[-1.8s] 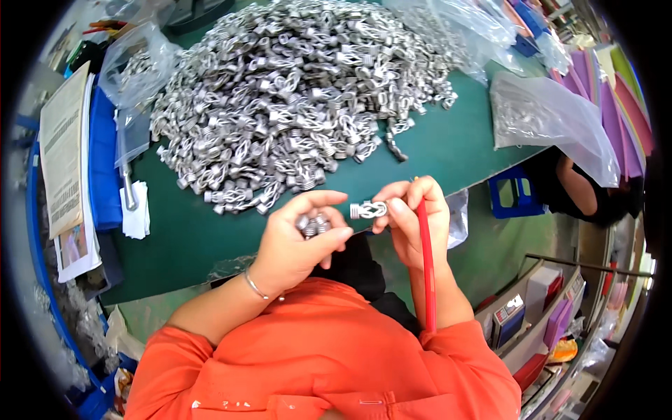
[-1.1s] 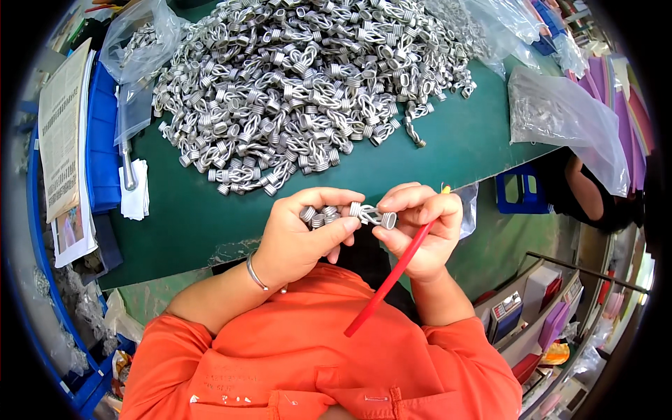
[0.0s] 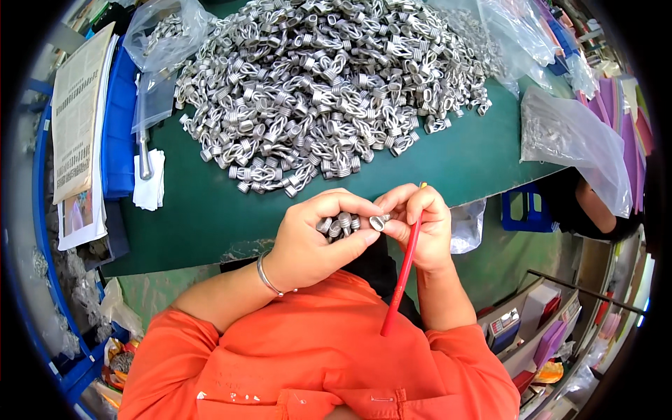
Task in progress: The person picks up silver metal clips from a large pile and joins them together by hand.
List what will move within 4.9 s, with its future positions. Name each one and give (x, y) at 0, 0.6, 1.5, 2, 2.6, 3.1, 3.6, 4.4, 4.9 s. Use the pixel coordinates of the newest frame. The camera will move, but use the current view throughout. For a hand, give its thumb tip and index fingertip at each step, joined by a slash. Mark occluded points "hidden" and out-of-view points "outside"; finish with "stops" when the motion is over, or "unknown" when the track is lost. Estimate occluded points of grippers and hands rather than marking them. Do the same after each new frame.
red pencil with yellow tip: (405, 265) (402, 272) (526, 141) (515, 227) (494, 243) (414, 197) (366, 106) (389, 208) (346, 226)
bunch of silver metal clips: (338, 225) (336, 222) (304, 204) (460, 193) hidden hidden hidden hidden hidden
silver metal clip: hidden hidden hidden hidden hidden hidden hidden (328, 142) (336, 155)
left hand: (371, 230)/(373, 210) (366, 218)/(372, 204) (310, 170)/(309, 169) (465, 214)/(483, 186) unknown
right hand: (386, 223)/(411, 218) (380, 232)/(430, 211) (518, 38)/(512, 46) (490, 170)/(476, 169) (510, 202)/(515, 202) (420, 119)/(432, 119) (388, 64)/(396, 57) (354, 131)/(376, 127) (342, 169)/(392, 155)

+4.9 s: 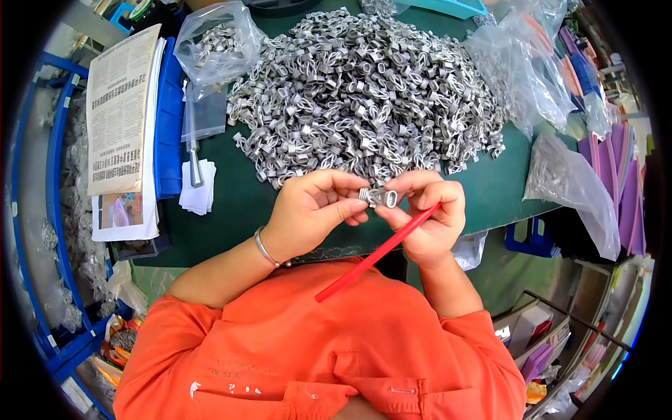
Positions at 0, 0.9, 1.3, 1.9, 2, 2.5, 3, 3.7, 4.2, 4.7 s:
red pencil with yellow tip: (380, 253) (439, 321) (394, 234) (384, 255) (383, 256) (455, 335) (468, 274) (422, 216) (417, 226) (416, 228)
bunch of silver metal clips: hidden hidden hidden hidden hidden (332, 197) (317, 200) (332, 189) (334, 194) (337, 198)
silver metal clip: hidden (365, 145) (369, 174) (382, 196) (381, 197) (338, 189) hidden hidden hidden hidden
silver metal clip: hidden hidden hidden hidden hidden hidden hidden (375, 187) (382, 219) (379, 206)
left hand: (357, 201)/(365, 185) (360, 153)/(363, 138) (353, 181)/(349, 164) (363, 201)/(365, 182) (363, 203)/(366, 181) (334, 172)/(350, 166) (326, 164)/(326, 177) (367, 198)/(363, 176) (374, 231)/(382, 219) (361, 205)/(367, 196)
right hand: (382, 210)/(420, 206) (427, 262)/(452, 253) (410, 172)/(407, 166) (390, 206)/(428, 197) (386, 210)/(425, 202) (424, 302)/(454, 264) (397, 267)/(434, 257) (401, 187)/(418, 191) (393, 218)/(410, 210) (380, 218)/(418, 213)

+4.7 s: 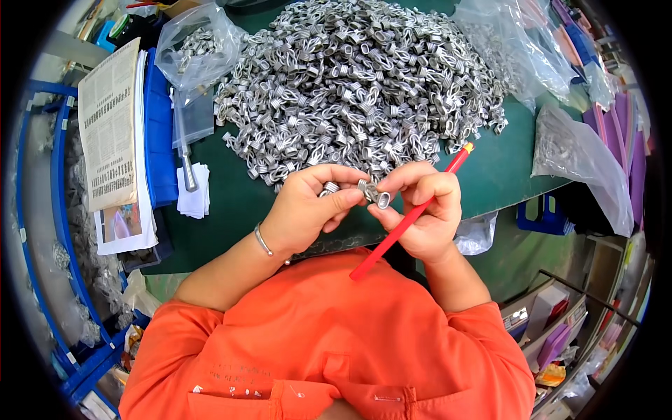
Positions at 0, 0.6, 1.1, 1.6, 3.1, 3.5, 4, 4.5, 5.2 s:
red pencil with yellow tip: (414, 214) (410, 181) (429, 207) (430, 211) (443, 162) (434, 203) (487, 187) (453, 205) (455, 205)
bunch of silver metal clips: (330, 190) (327, 179) (340, 179) (345, 192) (346, 197) (355, 185) (342, 188) (349, 192) (346, 192)
silver metal clip: hidden hidden (379, 180) (389, 190) hidden hidden hidden hidden hidden
silver metal clip: hidden hidden hidden hidden (436, 138) (401, 183) (383, 176) (391, 178) (387, 192)
left hand: (355, 194)/(362, 185) (355, 178)/(354, 172) (369, 190)/(369, 173) (376, 207)/(375, 186) (358, 167)/(358, 167) (382, 193)/(382, 162) (372, 192)/(366, 176) (375, 198)/(373, 177) (375, 201)/(374, 180)
right hand: (374, 207)/(415, 199) (400, 169)/(411, 172) (398, 191)/(421, 190) (400, 202)/(429, 198) (427, 141)/(446, 149) (413, 173)/(434, 177) (490, 167)/(461, 141) (416, 167)/(415, 156) (409, 191)/(420, 177)

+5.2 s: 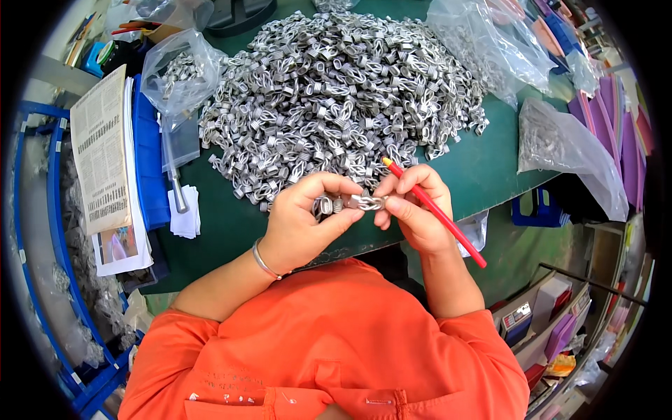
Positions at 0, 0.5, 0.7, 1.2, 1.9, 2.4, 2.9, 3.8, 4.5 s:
red pencil with yellow tip: (437, 211) (440, 225) (424, 235) (375, 199) (416, 216) (413, 235) (382, 214) (419, 229) (401, 180)
bunch of silver metal clips: (328, 206) (330, 207) (336, 222) (307, 206) (319, 214) (321, 212) (306, 223) (321, 211) (343, 155)
silver metal clip: hidden hidden hidden (355, 158) (357, 207) (360, 207) hidden hidden hidden
left hand: (357, 212)/(354, 192) (360, 211)/(361, 190) (354, 202)/(368, 195) (330, 203)/(328, 190) (351, 216)/(345, 198) (344, 210)/(348, 198) (322, 207)/(329, 197) (346, 216)/(349, 199) (372, 171)/(355, 108)
right hand: (390, 201)/(400, 186) (387, 218)/(422, 190) (376, 232)/(406, 212) (360, 165)/(368, 157) (371, 206)/(387, 191) (365, 220)/(397, 204) (361, 181)/(373, 176) (373, 212)/(401, 191) (367, 117)/(338, 112)

